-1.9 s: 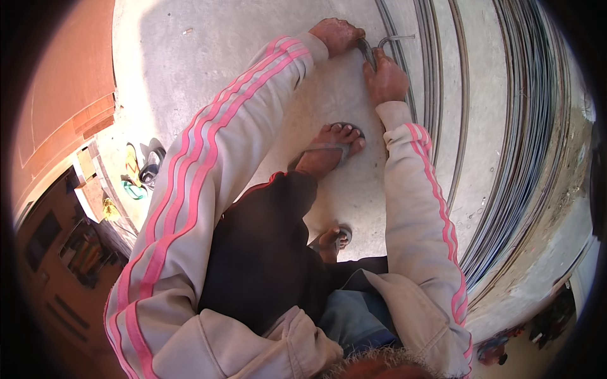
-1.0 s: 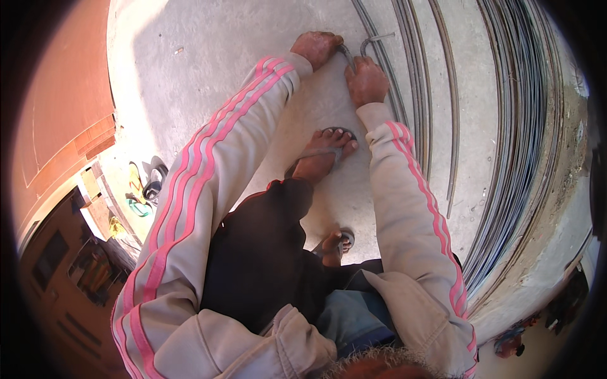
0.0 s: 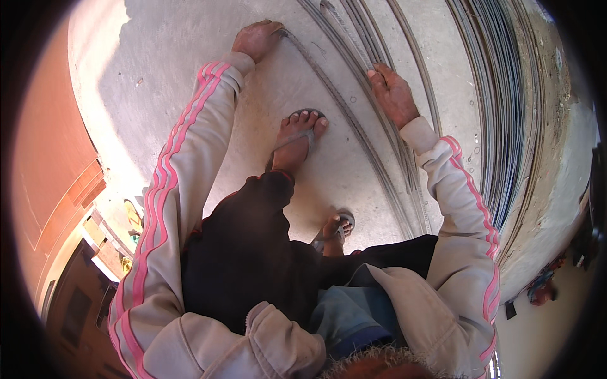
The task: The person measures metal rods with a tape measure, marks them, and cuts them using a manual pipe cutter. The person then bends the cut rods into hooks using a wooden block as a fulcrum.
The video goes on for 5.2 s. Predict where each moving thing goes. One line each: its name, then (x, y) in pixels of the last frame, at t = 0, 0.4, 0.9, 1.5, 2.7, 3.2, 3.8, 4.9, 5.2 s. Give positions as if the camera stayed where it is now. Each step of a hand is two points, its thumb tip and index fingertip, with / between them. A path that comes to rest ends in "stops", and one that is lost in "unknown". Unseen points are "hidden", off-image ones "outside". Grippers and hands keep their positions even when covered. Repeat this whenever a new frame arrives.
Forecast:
bundle of hooked steel rods: (365, 142) (381, 156) (373, 143) (373, 143) (361, 133) (388, 179) (392, 196) (361, 131) (366, 136)
small bunch of hooked steel rods: (368, 64) (427, 97) (427, 79) (374, 90) hidden hidden hidden hidden hidden
left hand: (277, 34)/(280, 26) (273, 31)/(276, 21) (273, 30)/(273, 16) (292, 10)/(293, 2) (270, 33)/(266, 28) (255, 26)/(252, 23) (248, 21)/(243, 21) (259, 37)/(256, 27) (258, 35)/(253, 26)
right hand: (371, 70)/(375, 64) (426, 104)/(428, 103) (427, 89)/(420, 97) (378, 99)/(374, 113) (389, 217)/(394, 211) (382, 212)/(390, 208) (384, 208)/(391, 204) (380, 200)/(390, 196) (382, 200)/(389, 193)

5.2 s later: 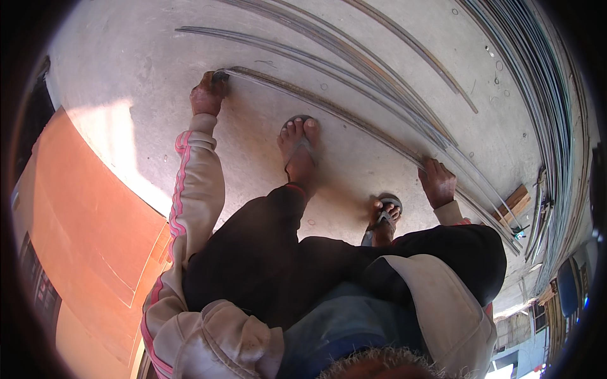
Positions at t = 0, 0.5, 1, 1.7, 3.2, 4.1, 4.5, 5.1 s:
bundle of hooked steel rods: (351, 118) (349, 113) (357, 102) (362, 91) (351, 104) (359, 129) (413, 141) (413, 141)
left hand: (224, 79)/(217, 74) (229, 77)/(226, 73) (235, 69)/(230, 67) (232, 73)/(232, 69) (236, 72)/(231, 69) (227, 75)/(224, 69) (222, 101)/(210, 77) (261, 293)/(256, 276)
right hand: (421, 169)/(425, 159) (422, 168)/(426, 156) (422, 163)/(429, 149) (422, 158)/(427, 146) (409, 158)/(415, 144) (409, 161)/(416, 145) (427, 245)/(432, 236) (410, 334)/(407, 330)

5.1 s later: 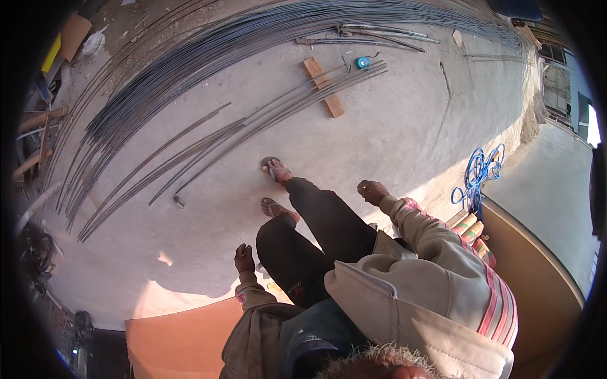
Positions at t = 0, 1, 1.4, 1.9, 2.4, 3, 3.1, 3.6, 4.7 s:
bundle of hooked steel rods: (270, 121) (270, 121) (270, 121) (270, 121) (270, 121) (298, 104) (302, 102) (314, 98) (350, 82)
left hand: (247, 246)/(243, 243) (397, 215)/(387, 224) (444, 186)/(434, 196) (410, 103)/(411, 115) (353, 84)/(355, 84) (355, 77)/(353, 78) (355, 77)/(353, 77) (353, 79)/(352, 79) (372, 80)/(373, 80)
right hand: (359, 191)/(359, 192) (453, 158)/(457, 161) (477, 159)/(475, 159) (451, 96)/(449, 94) (375, 65)/(371, 63) (373, 69)/(371, 65) (373, 70)/(371, 66) (373, 71)/(370, 66) (365, 54)/(351, 53)

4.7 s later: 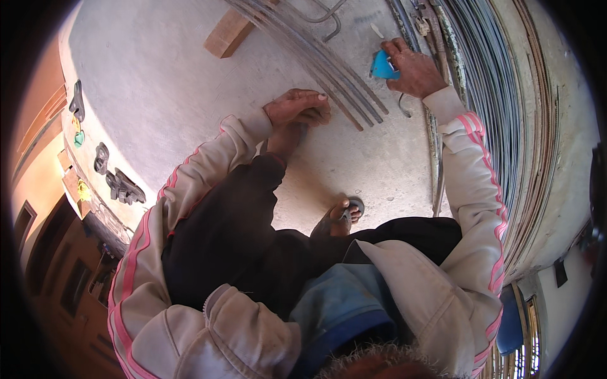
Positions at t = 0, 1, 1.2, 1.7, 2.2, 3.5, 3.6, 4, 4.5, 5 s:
bundle of hooked steel rods: (289, 43) (289, 43) (289, 43) (289, 43) (289, 43) (288, 28) (288, 28) (288, 26) (275, 21) (276, 20)
blue tape measure: (384, 65) (387, 176) (404, 170) (431, 158) (425, 153) stops
left hand: (325, 96)/(332, 106) (377, 165)/(376, 161) (367, 128)/(364, 129) (358, 91)/(360, 77) (365, 78)/(367, 66) (361, 86)/(357, 81) stops
right hand: (394, 83)/(384, 48) (380, 179)/(373, 149) (392, 175)/(390, 151) (420, 158)/(422, 148) (415, 152)/(420, 138) stops

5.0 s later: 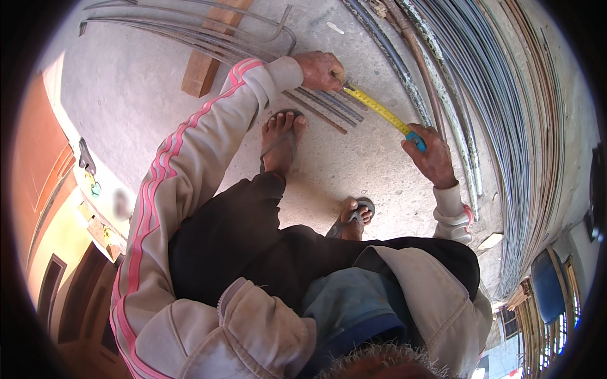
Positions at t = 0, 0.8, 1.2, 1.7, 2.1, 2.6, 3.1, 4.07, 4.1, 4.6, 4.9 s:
blue tape measure: (415, 141) (412, 143) (416, 138) (390, 137) (387, 143) stops
piece of white chalk: (335, 27) (335, 27) (335, 27) (335, 27) (333, 25) (338, 56) (343, 90) (344, 93) (343, 93) (340, 98) (335, 111)
left hand: (338, 89)/(336, 83) (337, 88)/(331, 82) (338, 87)/(333, 80) (338, 88)/(332, 83) (342, 88)/(336, 84) (342, 90)/(340, 83) (336, 91)/(334, 86) (337, 92)/(339, 88) (337, 91)/(339, 87) (330, 101)/(340, 84) (331, 99)/(342, 83)
right hand: (407, 143)/(412, 126) (403, 144)/(407, 128) (403, 140)/(413, 118) (382, 135)/(390, 113) (342, 29)/(345, 25) (356, 63)/(364, 72) (348, 87)/(354, 94) (348, 86)/(350, 95) (348, 87)/(350, 96) (348, 96)/(346, 102) (344, 108)/(343, 114)

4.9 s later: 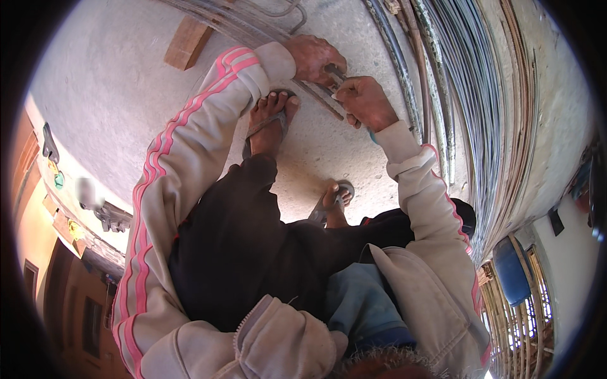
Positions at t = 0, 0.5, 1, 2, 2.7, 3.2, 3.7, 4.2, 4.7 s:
bundle of hooked steel rods: (235, 25) (233, 25) (239, 26) (240, 27) (249, 32) stops
piece of white chalk: (335, 96) (333, 97) (332, 95) (325, 103) (333, 163) (344, 115) (322, 103) (333, 139) (347, 137)
left hand: (328, 83)/(340, 68) (330, 84)/(341, 67) (319, 87)/(335, 62) (312, 98)/(338, 60) (326, 86)/(339, 58) (316, 112)/(314, 113) (314, 101)/(313, 104) (312, 98)/(316, 101) (327, 127)/(324, 128)
right hand: (342, 93)/(339, 100) (342, 91)/(338, 98) (333, 102)/(333, 101) (327, 110)/(325, 111) (338, 156)/(335, 160) (344, 118)/(340, 114) (323, 103)/(321, 105) (335, 146)/(340, 145) (367, 138)/(385, 111)

